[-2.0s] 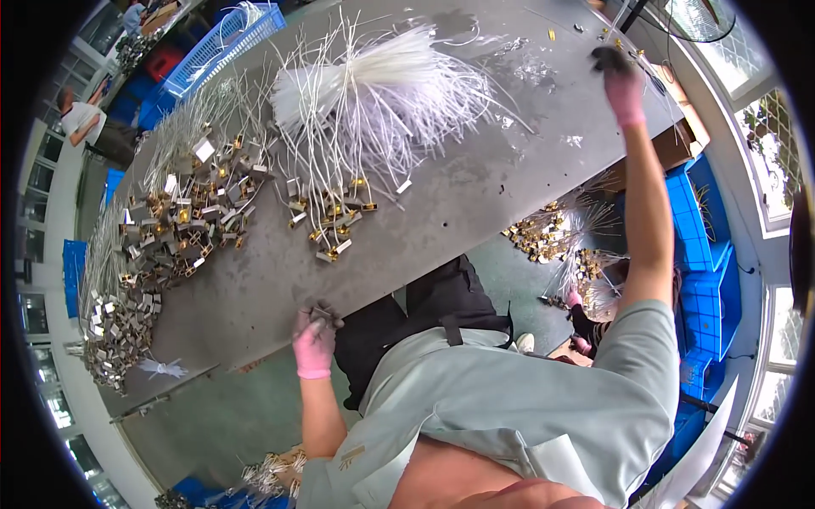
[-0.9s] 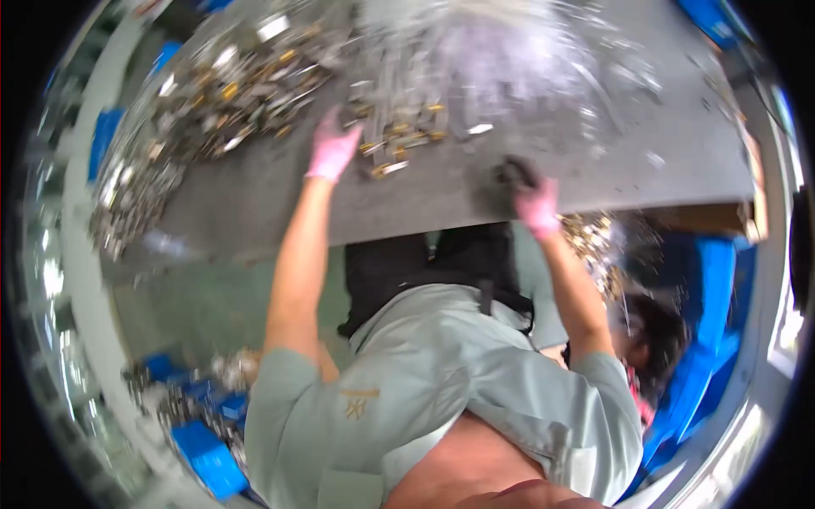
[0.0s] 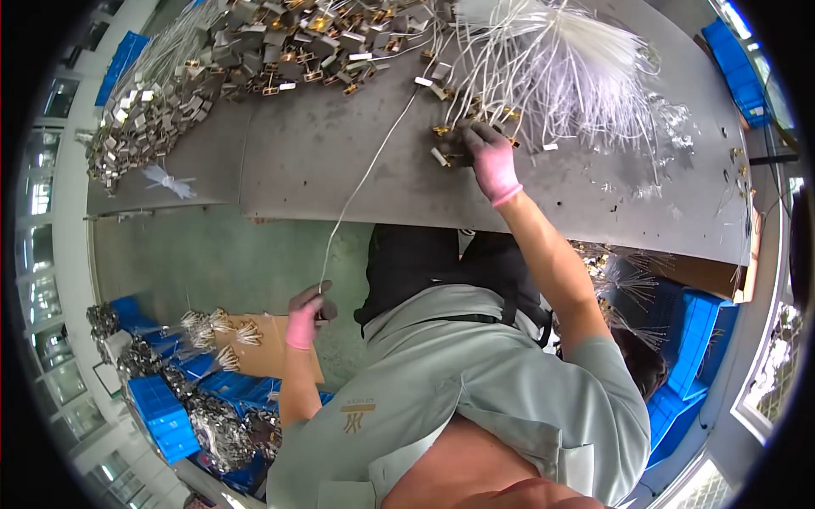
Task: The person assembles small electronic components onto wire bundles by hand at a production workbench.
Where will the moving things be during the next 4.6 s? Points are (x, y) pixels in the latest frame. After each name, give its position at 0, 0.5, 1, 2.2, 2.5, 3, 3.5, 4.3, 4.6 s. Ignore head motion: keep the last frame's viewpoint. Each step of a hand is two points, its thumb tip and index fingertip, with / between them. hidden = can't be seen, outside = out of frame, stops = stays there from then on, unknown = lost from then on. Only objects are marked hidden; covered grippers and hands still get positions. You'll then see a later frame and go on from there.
metal component with white wire: (360, 185) (386, 206) (387, 197) (422, 187) (418, 188) (425, 181) (407, 200) hidden hidden
left hand: (320, 297)/(326, 286) (337, 318)/(345, 299) (325, 306)/(332, 285) (347, 288)/(357, 268) (344, 290)/(354, 269) (371, 257)/(386, 234) (349, 165)/(379, 170) (425, 100)/(423, 72) (406, 105)/(411, 87)
right hand: (469, 127)/(457, 125) (451, 102)/(438, 99) (473, 95)/(461, 98) (558, 75)/(545, 70) (557, 80)/(544, 75) (484, 111)/(480, 119) (422, 184)/(420, 194) (592, 135)/(597, 134) (581, 142)/(574, 143)

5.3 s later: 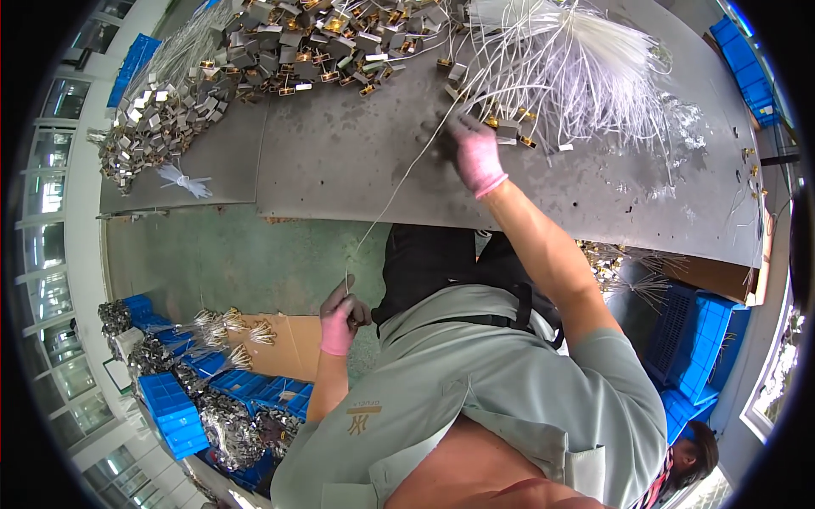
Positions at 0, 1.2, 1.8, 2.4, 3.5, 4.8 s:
metal component with white wire: (401, 181) (437, 168) hidden hidden hidden hidden
metal component with white wire: hidden hidden hidden (425, 81) (394, 188) (459, 116)
left hand: (352, 300)/(352, 275) (401, 251)/(416, 223) (454, 96)/(443, 69) (403, 140)/(398, 131) (335, 299)/(336, 297) (437, 125)/(437, 118)
right hand: (452, 115)/(439, 113) (458, 136)/(454, 149) (532, 84)/(529, 93) (472, 173)/(462, 171) (479, 98)/(474, 105) (449, 123)/(453, 139)

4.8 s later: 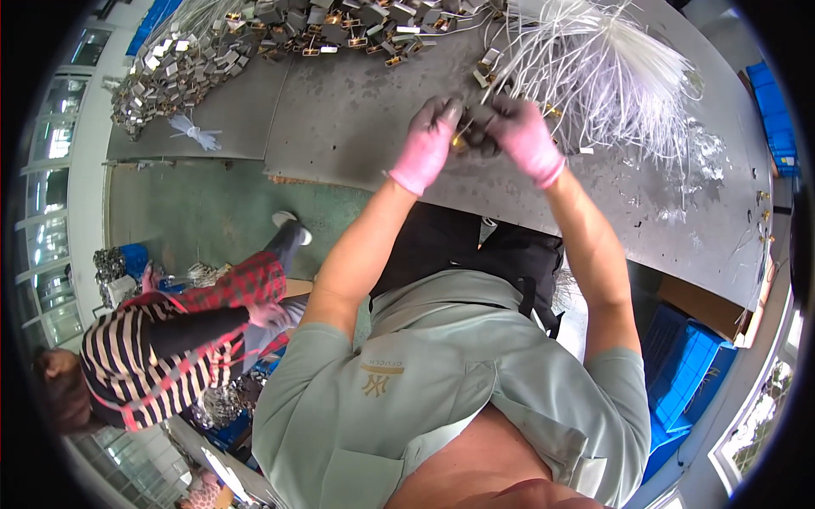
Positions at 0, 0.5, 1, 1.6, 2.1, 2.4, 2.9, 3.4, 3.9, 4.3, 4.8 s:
metal component with white wire: hidden (400, 55) (368, 80) (416, 154) (446, 164) (446, 166) (454, 172) hidden hidden hidden hidden
metal component with white wire: hidden hidden hidden hidden hidden hidden hidden hidden hidden (353, 82) (389, 119)
left hand: (458, 108)/(458, 100) (412, 67)/(395, 55) (358, 137)/(352, 135) (345, 295)/(343, 302) (349, 279)/(347, 284) (346, 280)/(345, 284) (368, 227)/(375, 220) (396, 73)/(366, 51) (386, 70)/(372, 63) (350, 146)/(345, 147) (346, 306)/(352, 302)
right hand: (471, 107)/(473, 125) (628, 150)/(627, 151) (602, 146)/(605, 148) (481, 146)/(467, 143) (554, 81)/(539, 72) (559, 80)/(545, 74) (487, 116)/(485, 125) (521, 90)/(527, 83) (650, 162)/(653, 162) (640, 171)/(632, 167) (473, 150)/(461, 145)

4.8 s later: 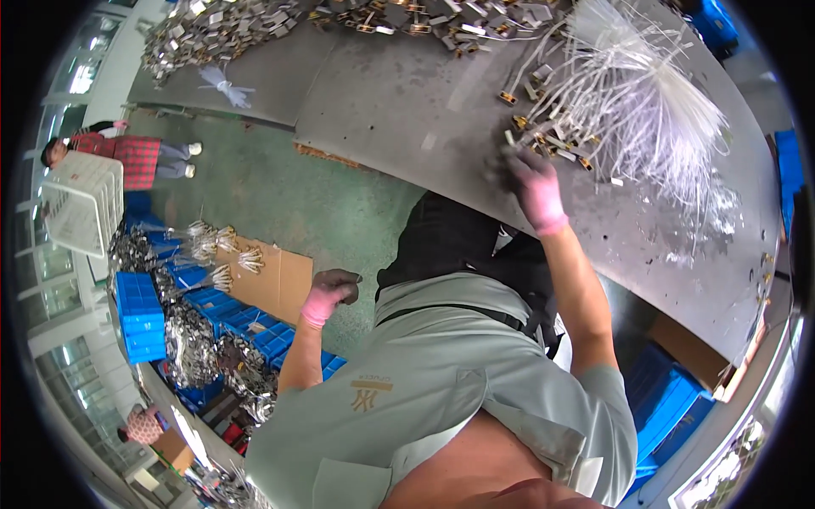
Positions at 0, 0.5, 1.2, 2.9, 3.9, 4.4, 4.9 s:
metal component with white wire: (437, 109) (472, 167) (489, 168) hidden hidden hidden hidden
bundle of wired brass components: (560, 108) (560, 108) (560, 108) (561, 137) (559, 112) (500, 90) (491, 91)
left hand: (351, 288)/(357, 284) (356, 264)/(361, 258) (387, 251)/(394, 250) (569, 125)/(544, 100) (590, 99)/(574, 95) (522, 80)/(516, 74) (504, 87)/(502, 73)
right hand: (513, 158)/(502, 150) (610, 113)/(598, 101) (534, 138)/(527, 138) (596, 141)/(599, 136) (553, 123)/(580, 110) (579, 122)/(589, 119) (565, 120)/(563, 125)

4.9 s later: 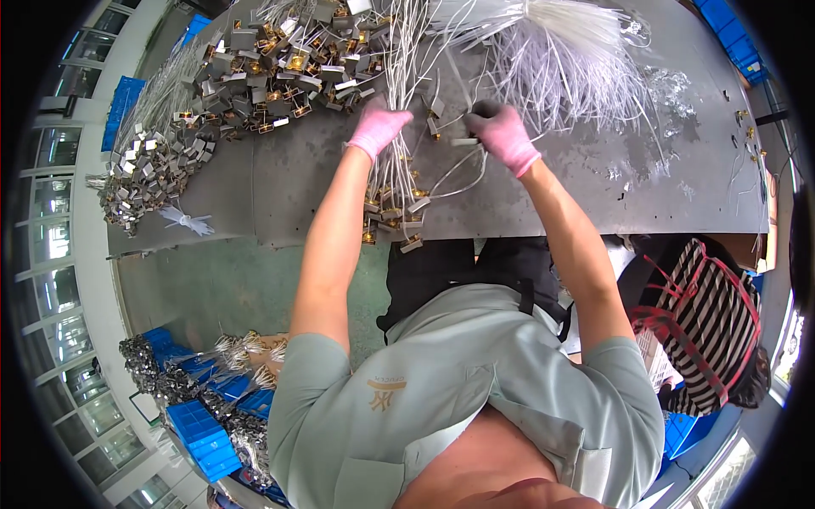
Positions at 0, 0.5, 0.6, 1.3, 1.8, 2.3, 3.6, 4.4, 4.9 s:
bundle of wired brass components: (397, 125) (399, 135) (396, 134) (368, 139) (362, 162) (307, 166) (332, 96) (353, 92) (361, 75)
white plastic tie strip: (471, 182) (499, 143) (498, 150) (478, 192) (520, 168) hidden hidden hidden hidden
white plastic tie strip: hidden hidden hidden hidden hidden hidden hidden (511, 62) (339, 59)
left hand: (406, 115)/(399, 102) (412, 120)/(407, 113) (415, 120)/(409, 115) (384, 120)/(379, 108) (387, 156)/(388, 123) (334, 152)/(326, 137) (313, 26)/(322, 27) (351, 53)/(368, 39) (384, 70)/(388, 31)
right hand: (471, 116)/(472, 121) (440, 187)/(433, 167) (452, 200)/(440, 180) (488, 168)/(480, 156) (424, 165)/(419, 156) (488, 117)/(484, 106) outside (517, 63)/(517, 66) (431, 25)/(416, 28)

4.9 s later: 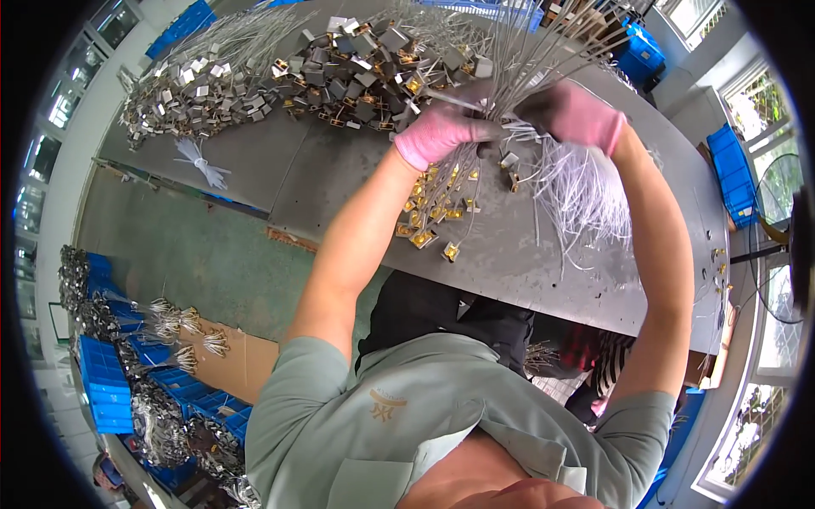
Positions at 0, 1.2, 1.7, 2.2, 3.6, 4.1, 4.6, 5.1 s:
bundle of wired brass components: (478, 127) (485, 128) (451, 137) (452, 115) (453, 112) (452, 118) (451, 129) (451, 120)
white plastic tie strip: (465, 106) (441, 96) (476, 139) (453, 93) (433, 99) (433, 72) (429, 82) (438, 107)
left hand: (505, 134)/(514, 108) (484, 121)/(500, 118) (445, 78)/(450, 84) (469, 96)/(459, 78) (411, 104)/(420, 110) (439, 105)/(440, 114) (467, 124)/(462, 120) (440, 118)/(435, 103)
right hand: (535, 118)/(520, 113) (501, 100)/(486, 103) (466, 107)/(444, 95) (467, 101)/(428, 87) (521, 105)/(515, 103) (497, 118)/(493, 116) (485, 107)/(444, 81) (490, 152)/(482, 139)

